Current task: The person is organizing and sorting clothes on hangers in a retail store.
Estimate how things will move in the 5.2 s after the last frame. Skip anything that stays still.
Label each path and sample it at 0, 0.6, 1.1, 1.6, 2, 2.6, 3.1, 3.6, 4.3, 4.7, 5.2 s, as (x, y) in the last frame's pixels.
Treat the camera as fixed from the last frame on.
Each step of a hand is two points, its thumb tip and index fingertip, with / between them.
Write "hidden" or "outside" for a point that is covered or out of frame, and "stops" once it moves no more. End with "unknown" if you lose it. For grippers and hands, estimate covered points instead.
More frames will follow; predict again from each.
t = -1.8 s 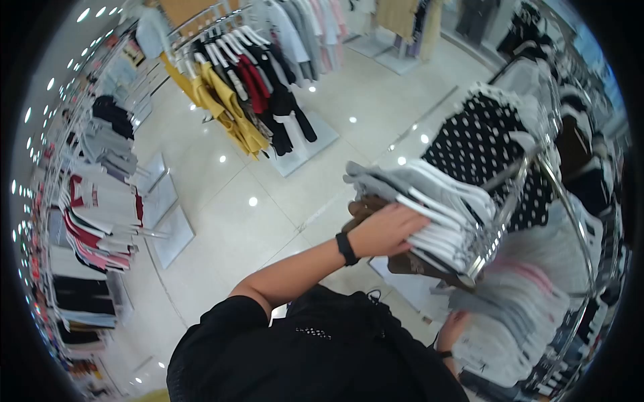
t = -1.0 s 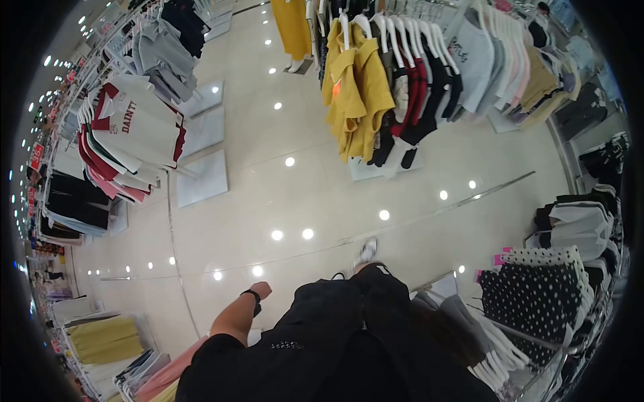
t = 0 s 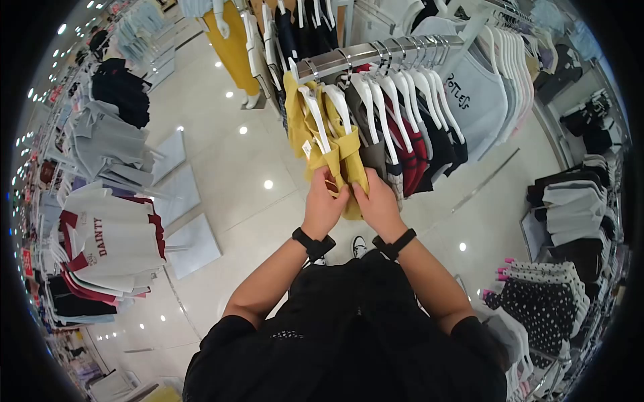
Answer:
yellow collared top on hanger: (350, 156) (371, 168) (387, 187) (396, 230) (396, 257) (387, 267) (344, 243) (328, 185) (323, 175) (310, 169) (314, 165)
yellow collared top on hanger: (314, 141) (329, 161) (333, 168) (335, 170) (322, 154) (335, 165) (335, 165) (335, 165) (335, 165) (336, 152) (335, 153)
left hand: (344, 187)/(332, 170) (340, 194)/(328, 179) (341, 194)/(330, 182) (334, 188)/(325, 178) (298, 178)/(290, 166) (315, 227)/(313, 222) (263, 224)/(265, 214) (330, 207)/(319, 183) (347, 231)/(338, 206) (342, 223)/(314, 192) (340, 210)/(325, 183)
right hand: (357, 185)/(363, 172) (395, 165)/(398, 171) (413, 205)/(417, 208) (430, 252)/(435, 254) (441, 280)/(448, 276) (442, 289)/(450, 281) (414, 261)/(425, 258) (361, 188)/(367, 195) (346, 191)/(359, 196) (342, 193)/(346, 185) (332, 177)/(342, 173)

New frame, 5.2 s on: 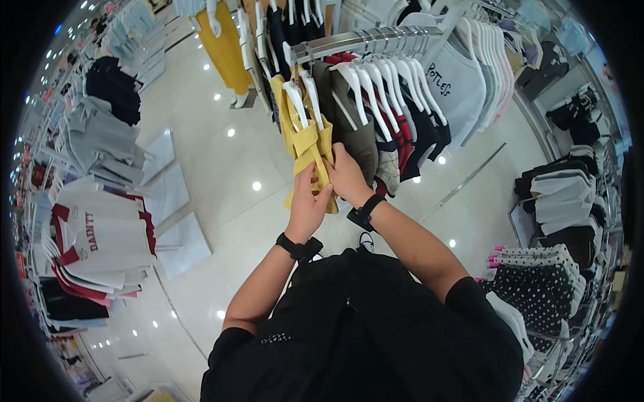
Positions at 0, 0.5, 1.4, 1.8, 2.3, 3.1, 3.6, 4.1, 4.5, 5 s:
yellow collared top on hanger: (304, 149) (304, 144) (321, 136) stops
yellow collared top on hanger: (324, 136) (344, 141) (342, 136) stops
gray and navy tops on hangers: (440, 131) (440, 131) (421, 117) (433, 114) (425, 114) (423, 117) (458, 113) (454, 118) (426, 118) (435, 115)
red top on hanger: (396, 136) (396, 136) (397, 139) (390, 139) (399, 136) (396, 138) (396, 138) (396, 138) (387, 118) (375, 124)
red top on hanger: (406, 131) (406, 131) (406, 131) (406, 131) (406, 131) (406, 131) (406, 131) (406, 131) (396, 122) (390, 130)
black top on hanger: (424, 133) (424, 133) (424, 133) (424, 133) (424, 133) (424, 133) (422, 122) (419, 123) (423, 122) (414, 117)
left hand: (330, 188)/(314, 163) (336, 177)/(326, 159) (397, 150)/(402, 130) (388, 153)/(394, 135) (399, 148)/(401, 132) (428, 140)/(416, 128) (427, 141)/(415, 126) (424, 143)/(412, 129) (418, 144)/(410, 129) (405, 137)/(389, 124)
right hand: (321, 157)/(331, 155) (350, 164)/(358, 161) (419, 105)/(413, 101) (431, 97)/(426, 104) (421, 100)/(416, 108) (414, 100)/(412, 109) (462, 107)/(459, 114) (450, 101)/(448, 110) (417, 104)/(415, 110) (407, 119)/(402, 96)

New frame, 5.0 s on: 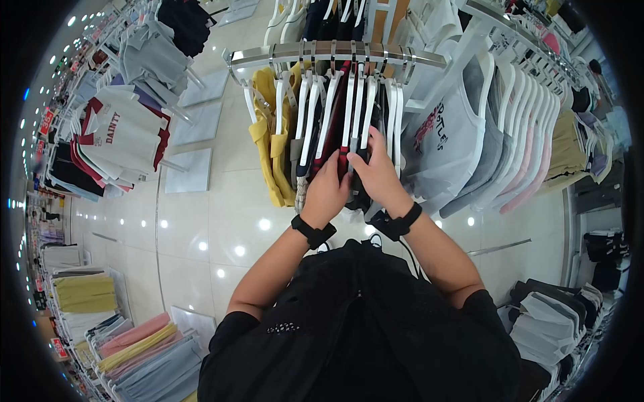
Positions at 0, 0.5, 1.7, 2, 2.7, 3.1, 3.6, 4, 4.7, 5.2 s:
red top on hanger: (324, 146) (310, 147) (336, 176) stops
red top on hanger: (343, 159) (324, 167) (350, 171) (360, 173) (344, 182) stops
black top on hanger: (365, 156) (375, 166) (381, 167) stops
pink tank top on hanger: (545, 161) (545, 161) (545, 161) (545, 161) (545, 161) (545, 161) (545, 161) (553, 178) (540, 178) (555, 165)
light blue printed tank top: (448, 146) (448, 146) (448, 146) (448, 146) (448, 146) (448, 146) (448, 146) (458, 152) (452, 174) (494, 160)
left hand: (348, 173)/(337, 152) (327, 169)/(317, 152) (344, 179)/(342, 166) (338, 179)/(337, 167) (324, 184)/(323, 171) (343, 208)/(350, 202) (444, 194)/(443, 172) (458, 181)/(452, 179) (441, 202)/(435, 201) (460, 198)/(457, 195)
right hand: (352, 154)/(367, 128) (380, 159)/(388, 137) (341, 158)/(350, 159) (353, 158)/(360, 158) (357, 190)/(358, 174) (386, 248)/(384, 243) (525, 210)/(523, 205) (546, 175)/(547, 161) (543, 151)/(544, 139) (556, 127)/(552, 120)

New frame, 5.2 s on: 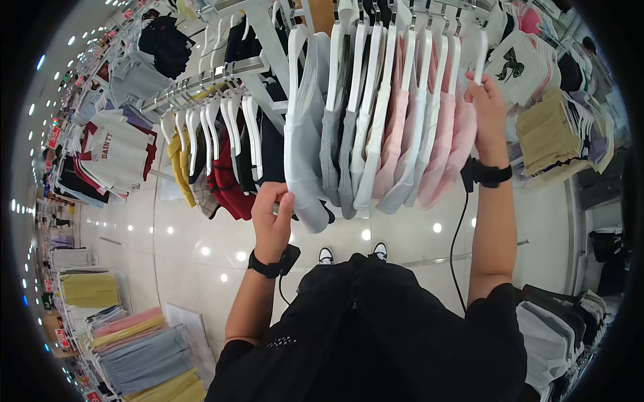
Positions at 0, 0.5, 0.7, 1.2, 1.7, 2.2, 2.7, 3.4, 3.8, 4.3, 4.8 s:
pink tank top on hanger: (462, 136) (460, 189) (435, 212) (425, 220) (404, 235) (430, 217) (466, 178) (434, 166) (435, 171) (433, 152) (433, 152)
pink tank top on hanger: (440, 141) (440, 141) (440, 141) (440, 141) (462, 122) (512, 142) (508, 205) (476, 173) (466, 159) (455, 159) (455, 140)
light blue printed tank top: (305, 146) (320, 139) (320, 139) (320, 139) (320, 139) (320, 139) (320, 139) (320, 139) (320, 139) (320, 139) (289, 133)
left hand: (291, 194)/(293, 191) (351, 211)/(357, 204) (413, 231)/(420, 214) (406, 238)/(407, 231) (378, 251)/(383, 245) (409, 241)/(409, 236) (484, 107)/(477, 123) (456, 130)/(447, 133) (449, 139)/(438, 111) (343, 160)/(344, 141) (277, 130)/(262, 118)
right hand: (470, 82)/(464, 76) (475, 163)/(472, 162) (444, 186)/(439, 191) (486, 125)/(476, 127) (487, 69)/(481, 70) (556, 108)/(546, 105) (537, 169)/(530, 168) (498, 102)/(486, 105) (463, 94)/(454, 97) (453, 150)/(466, 121) (442, 173)/(445, 155)

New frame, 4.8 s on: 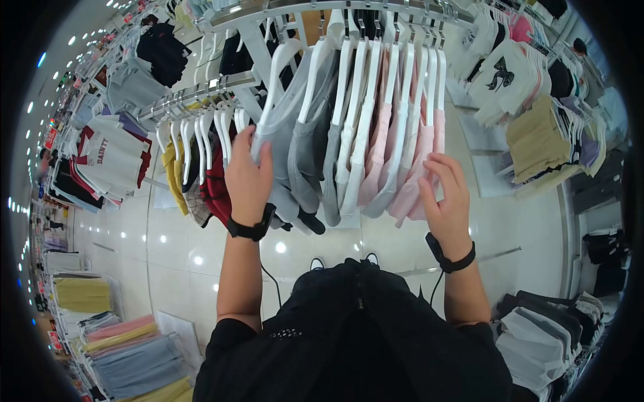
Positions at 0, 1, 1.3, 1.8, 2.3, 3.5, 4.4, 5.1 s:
pink tank top on hanger: (436, 151) (386, 167) stops
light blue printed tank top: (277, 146) (268, 106) (266, 126) (252, 165) (279, 156) (321, 160) (331, 133) (331, 133)
gray printed tank top: (307, 151) (302, 149) (315, 128) (321, 172) hidden (320, 239) (327, 243) (303, 231)
left hand: (266, 143)/(253, 131) (271, 114)/(267, 122) (266, 136)/(266, 141) (239, 173)/(240, 179) (295, 203)/(292, 194) (338, 138)/(333, 136) (292, 163)/(296, 151) (278, 191)/(281, 172)
right hand: (423, 183)/(426, 166) (305, 131)/(309, 119) (334, 105)/(347, 70) (329, 158)/(333, 125) (314, 219)/(315, 202) (321, 243)/(325, 236) (347, 263)/(342, 242) (344, 263)/(334, 240)

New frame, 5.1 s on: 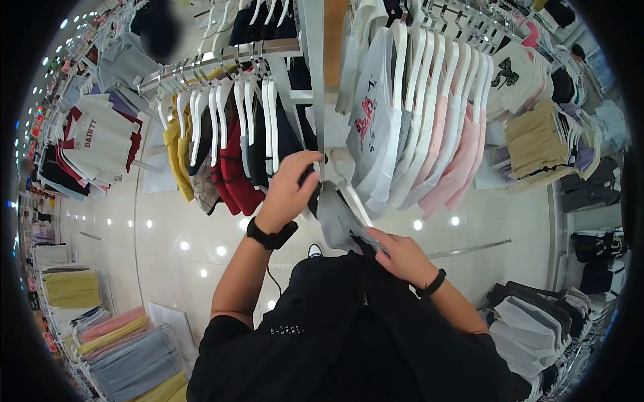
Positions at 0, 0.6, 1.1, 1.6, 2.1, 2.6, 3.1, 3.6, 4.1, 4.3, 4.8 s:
pink tank top on hanger: (474, 163) (474, 163) (474, 163) (474, 163) (474, 163) (460, 157) (448, 167) stops
gray printed tank top: (342, 219) (355, 178) (368, 154) (360, 148) (358, 154) (348, 133) stops
left hand: (314, 175)/(320, 154) (372, 233)/(371, 191) (375, 242)/(382, 199) (365, 226)/(366, 193) (367, 199)/(340, 151) (366, 176)/(365, 172) (392, 221)/(389, 228) (341, 269)/(336, 270) (307, 319)/(308, 314) (291, 370)/(293, 366) outside
right hand: (379, 252)/(370, 229) (397, 167)/(388, 159) (403, 81)/(393, 84) (380, 157)/(384, 120) (466, 187)/(486, 176) (448, 183)/(442, 170) (387, 269)/(389, 268) (318, 338)/(314, 338) (272, 345)/(268, 343) (250, 349)/(250, 347) (218, 369)/(216, 366)

